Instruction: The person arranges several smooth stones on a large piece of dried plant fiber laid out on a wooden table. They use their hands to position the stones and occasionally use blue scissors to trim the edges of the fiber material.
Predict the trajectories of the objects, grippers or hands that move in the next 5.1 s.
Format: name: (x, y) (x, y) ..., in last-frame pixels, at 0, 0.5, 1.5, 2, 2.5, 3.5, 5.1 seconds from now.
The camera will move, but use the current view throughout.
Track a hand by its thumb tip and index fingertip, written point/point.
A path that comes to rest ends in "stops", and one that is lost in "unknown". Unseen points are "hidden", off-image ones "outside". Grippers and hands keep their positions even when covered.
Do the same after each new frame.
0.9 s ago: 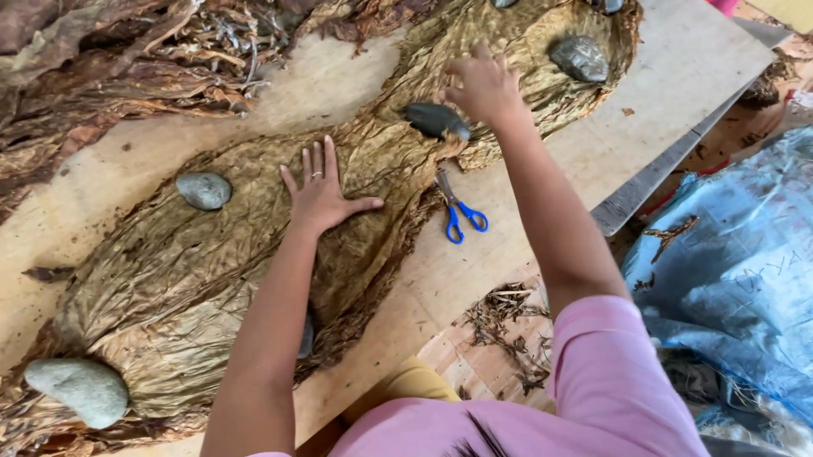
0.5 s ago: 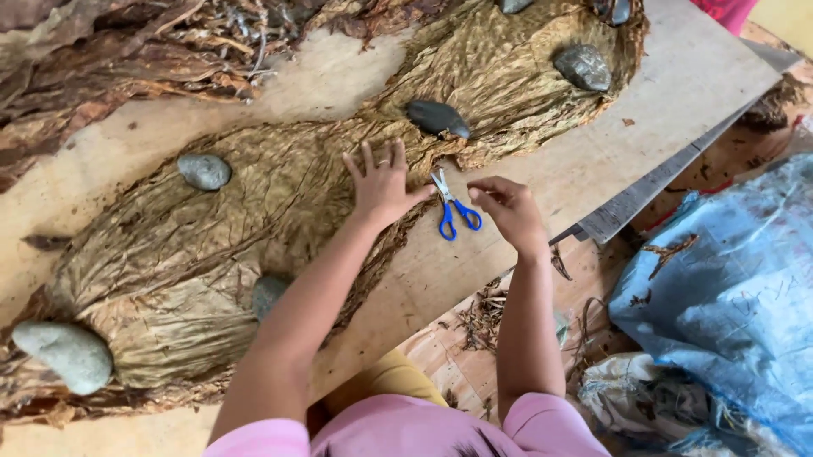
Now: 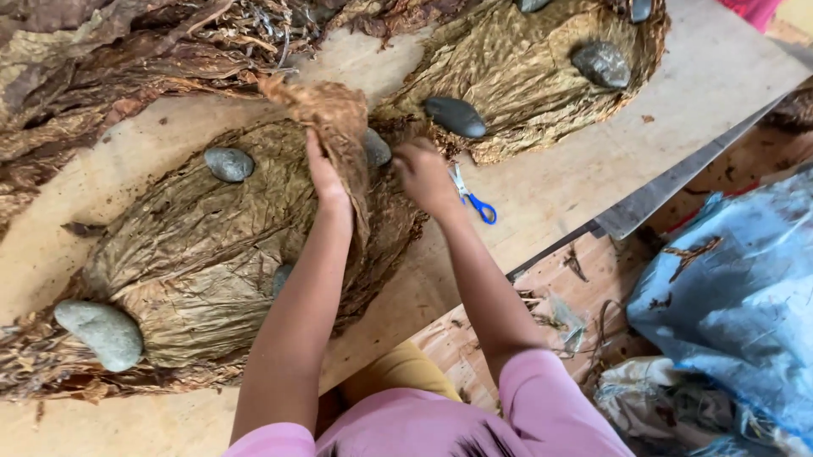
pale green-gray oval stone: (376, 147) (385, 145) (402, 140) (395, 142) (401, 142) (395, 146) (395, 146)
large dried tan leaf: (254, 228) (254, 225) (258, 230) (258, 230) (258, 230) (250, 225) (212, 248)
left hand: (312, 134)/(336, 124) (358, 123)/(363, 100) (424, 182)/(393, 117) (354, 145)/(351, 125) (339, 171)/(333, 152) (339, 235)/(336, 188) (254, 205)/(234, 176)
right hand: (392, 166)/(391, 153) (381, 172)/(380, 157) (396, 150)/(405, 116) (398, 168)/(397, 131) (402, 152)/(403, 123) (308, 108)/(304, 99) (217, 156)/(225, 136)

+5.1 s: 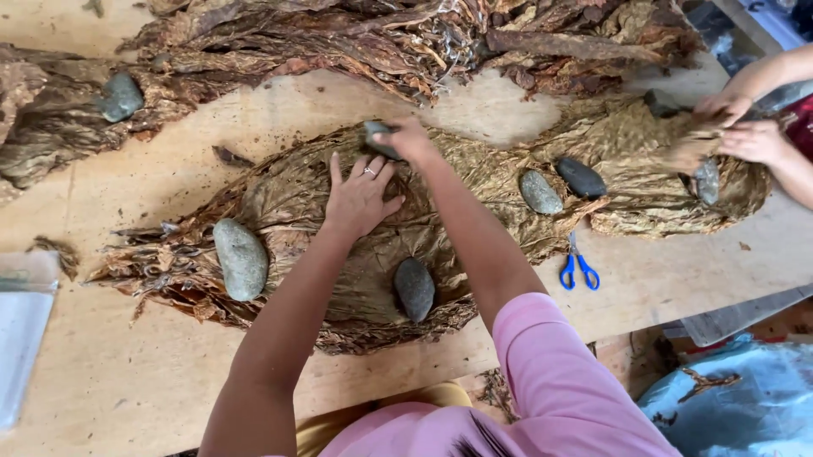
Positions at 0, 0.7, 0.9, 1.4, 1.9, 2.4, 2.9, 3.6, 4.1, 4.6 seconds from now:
small blue-gray stone: (381, 138) (404, 153) (396, 145) stops
large dried tan leaf: (375, 235) (375, 235) (375, 235) (375, 235) (392, 221) stops
left hand: (399, 198)/(391, 167) (405, 196)/(365, 145) (397, 183)/(366, 139) (461, 304)/(465, 278) (476, 305)/(475, 308) (480, 323)/(483, 315) (399, 323)/(397, 289) (393, 334)/(393, 307) (260, 160)/(256, 168) (212, 165)/(240, 142)
right hand: (370, 141)/(379, 126) (403, 157)/(405, 136) (393, 151)/(398, 127) (510, 230)/(512, 205) (512, 278)/(508, 268) (494, 279)/(486, 265) (444, 281)/(439, 251) (398, 327)/(397, 286) (359, 275)/(356, 221) (256, 219)/(260, 173)

